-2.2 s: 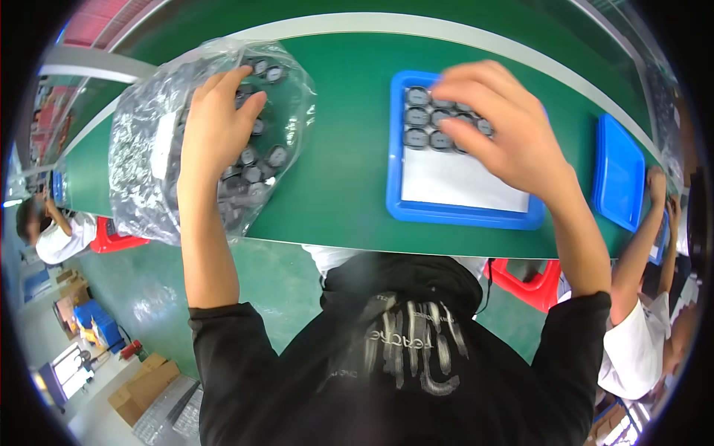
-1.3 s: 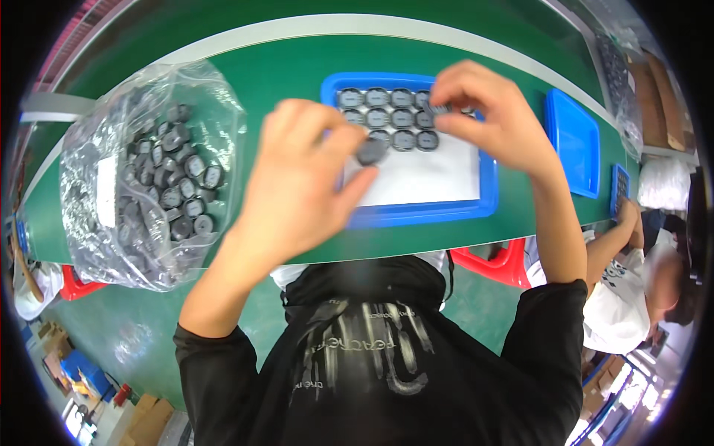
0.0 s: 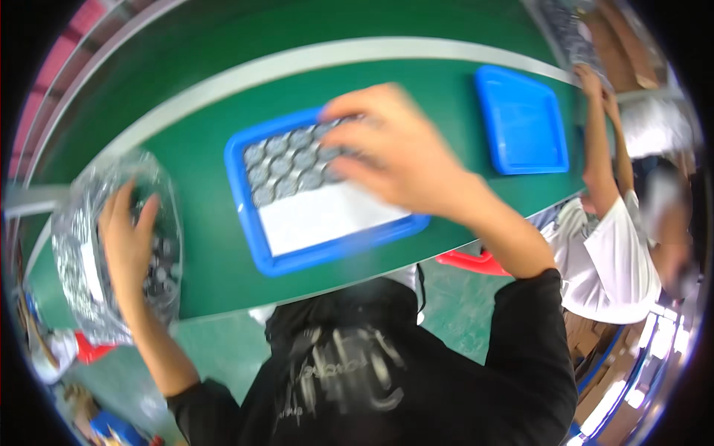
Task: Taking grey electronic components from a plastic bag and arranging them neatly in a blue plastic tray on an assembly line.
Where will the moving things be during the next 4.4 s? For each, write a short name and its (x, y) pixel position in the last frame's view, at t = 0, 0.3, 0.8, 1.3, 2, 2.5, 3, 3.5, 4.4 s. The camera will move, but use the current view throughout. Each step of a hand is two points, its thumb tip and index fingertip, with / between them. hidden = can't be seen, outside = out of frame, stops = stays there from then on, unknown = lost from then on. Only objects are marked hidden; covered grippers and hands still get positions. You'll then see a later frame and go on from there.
grey round component: hidden hidden hidden hidden (170, 211) (202, 210) (253, 207) (337, 224) (298, 208)
grey round component: hidden hidden hidden hidden hidden (149, 265) (222, 222) (263, 229) (241, 229)
left hand: (146, 201)/(128, 182) (144, 227)/(136, 209) (136, 241)/(126, 231) (151, 251)/(144, 239) (146, 254)/(139, 238) (155, 267)/(137, 260) (274, 240)/(279, 232) (263, 237)/(256, 225) (238, 246)/(238, 228)
right hand: (341, 166)/(332, 144) (166, 243)/(152, 229) (156, 233)/(136, 222) (137, 218)/(128, 210) (157, 211)/(160, 211) (149, 245)/(155, 227) (260, 207)/(243, 204) (348, 239)/(334, 216) (316, 218)/(307, 214)

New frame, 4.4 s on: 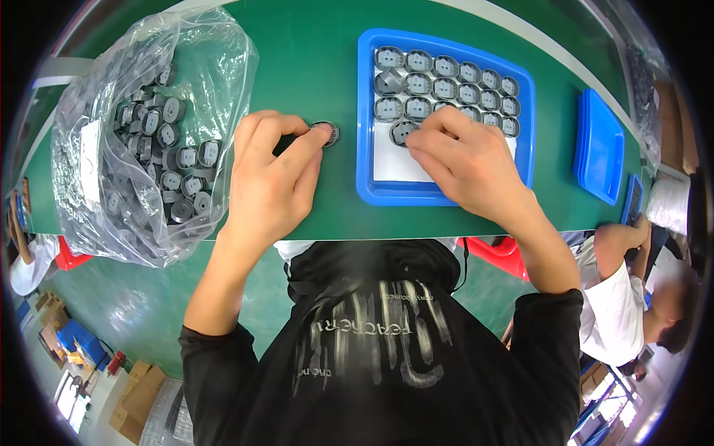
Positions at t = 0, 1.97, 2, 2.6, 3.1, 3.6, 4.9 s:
grey round component: (404, 133) (418, 147) (417, 146) hidden hidden hidden hidden
grey round component: (325, 134) (385, 132) (383, 132) hidden hidden hidden hidden
grey round component: hidden hidden hidden hidden hidden (268, 140) (449, 156)
grey round component: hidden hidden hidden hidden hidden (526, 148) (538, 159)
left hand: (310, 153)/(324, 130) (371, 144)/(391, 100) (371, 144)/(391, 102) (342, 143)/(358, 99) (332, 135)/(329, 88) (285, 141)/(283, 110) (433, 170)/(453, 162)
right hand: (419, 151)/(414, 142) (423, 166)/(428, 156) (422, 165)/(428, 156) (392, 146)/(392, 137) (393, 113)/(395, 107) (518, 150)/(532, 132) (533, 176)/(544, 172)

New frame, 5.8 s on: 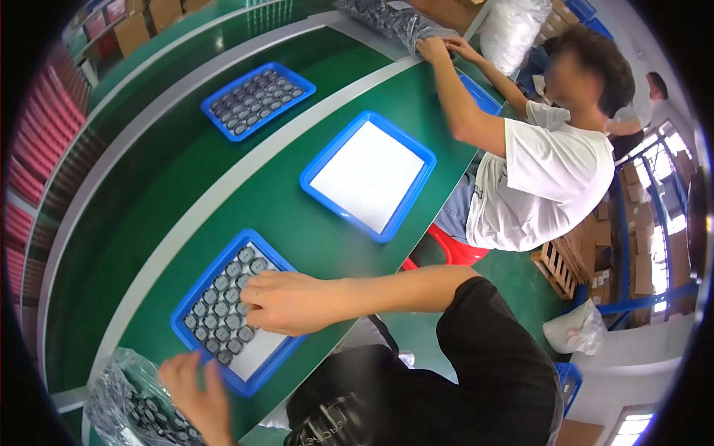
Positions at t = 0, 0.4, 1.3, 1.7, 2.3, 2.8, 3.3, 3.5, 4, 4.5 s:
grey round component: (278, 298) (264, 313) stops
grey round component: hidden hidden hidden (217, 391) (221, 397) (225, 391) (244, 363) (245, 360) (241, 364) (241, 364)
grey round component: hidden hidden hidden (298, 290) (352, 253) (362, 255) (263, 351) (260, 345) (252, 353) (252, 353)
left hand: (203, 369)/(189, 359) (165, 406)/(144, 400) (256, 374)/(240, 360) (224, 389)/(214, 383) (231, 405)/(221, 396) (235, 399)/(225, 392) (250, 373)/(244, 364) (251, 370)/(246, 361) (216, 388)/(207, 380) (173, 411)/(166, 407)
right hand: (266, 321)/(266, 316) (294, 275)/(296, 271) (259, 375)/(226, 362) (307, 302)/(279, 281) (350, 246)/(349, 237) (362, 258)/(358, 247) (279, 343)/(270, 348) (279, 344)/(271, 345) (259, 353)/(240, 348) (159, 376)/(147, 379)

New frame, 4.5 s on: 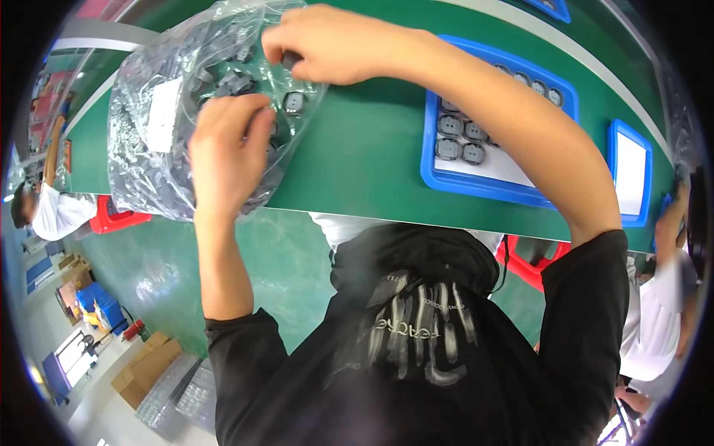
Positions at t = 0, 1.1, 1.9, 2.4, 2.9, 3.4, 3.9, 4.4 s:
grey round component: hidden (386, 118) (537, 145) stops
grey round component: (291, 59) (577, 192) (531, 149) (535, 151) (539, 152) stops
grey round component: hidden hidden hidden (237, 123) (223, 97) (239, 84) (321, 136) (472, 167)
grey round component: hidden hidden hidden hidden (300, 18) (578, 190) (576, 191) (512, 172)
left hand: (267, 115)/(264, 102) (369, 137)/(380, 127) (490, 140)/(495, 126) (244, 127)/(242, 103) (222, 104)/(215, 86) (244, 102)/(240, 87) (336, 148)/(337, 140) (482, 183)/(492, 174)
right hand: (299, 68)/(276, 59) (579, 205)/(586, 195) (549, 168)/(554, 153) (311, 119)/(293, 95) (299, 20)/(281, 19) (576, 200)/(581, 176) (571, 204)/(577, 193) (522, 187)/(524, 179)

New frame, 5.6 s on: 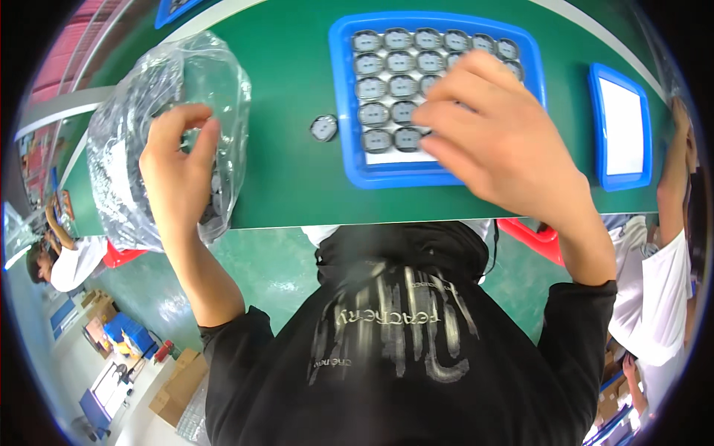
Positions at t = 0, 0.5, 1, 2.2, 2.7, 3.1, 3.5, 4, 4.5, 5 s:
blue plastic tray: (437, 100) (437, 100) (437, 100) (437, 100) (437, 100) (437, 100) (438, 72) outside outside outside
grey round component: (324, 127) (302, 107) (562, 163) (519, 147) (498, 143) (504, 130) (504, 130) hidden hidden hidden
grey round component: hidden (212, 153) (216, 115) (466, 148) (479, 142) (480, 127) (480, 127) hidden hidden hidden
left hand: (212, 125)/(206, 113) (220, 159)/(216, 135) (212, 126)/(220, 103) (442, 168)/(465, 158) (461, 157)/(473, 148) (375, 99)/(374, 65) (283, 67)/(298, 39) outside outside (170, 122)/(137, 108)
right hand: (440, 145)/(432, 123) (332, 112)/(312, 89) (560, 177)/(571, 154) (535, 163)/(536, 150) (508, 162)/(511, 155) (540, 141)/(540, 115) (533, 113)/(529, 75) outside (626, 55)/(633, 43) (639, 140)/(645, 141)

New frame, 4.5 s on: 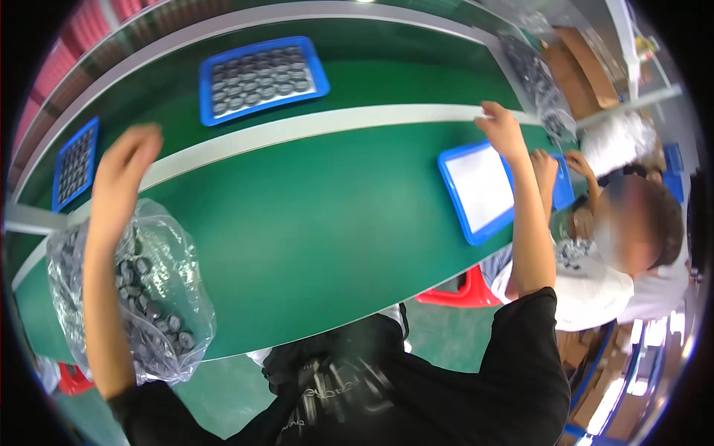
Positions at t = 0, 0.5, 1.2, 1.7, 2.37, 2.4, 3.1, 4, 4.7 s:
blue plastic tray: (482, 190) (483, 189) (493, 184) (491, 184) (374, 227) stops
handful of grey components: hidden hidden (138, 243) (131, 246) (368, 226) stops
left hand: (151, 146)/(158, 136) (127, 267)/(95, 247) (146, 248)/(126, 227) (144, 249)/(134, 244) (358, 251)/(368, 216) (345, 250)/(353, 213) (320, 223)/(321, 212) (314, 210)/(308, 201) (333, 243)/(330, 233)
right hand: (478, 118)/(484, 101) (511, 173)/(516, 170) (522, 174)/(527, 172) (527, 164)/(528, 161) (428, 191)/(431, 174) (433, 186)/(437, 167) (356, 217)/(348, 210) (344, 204)/(340, 198) (383, 257)/(372, 244)

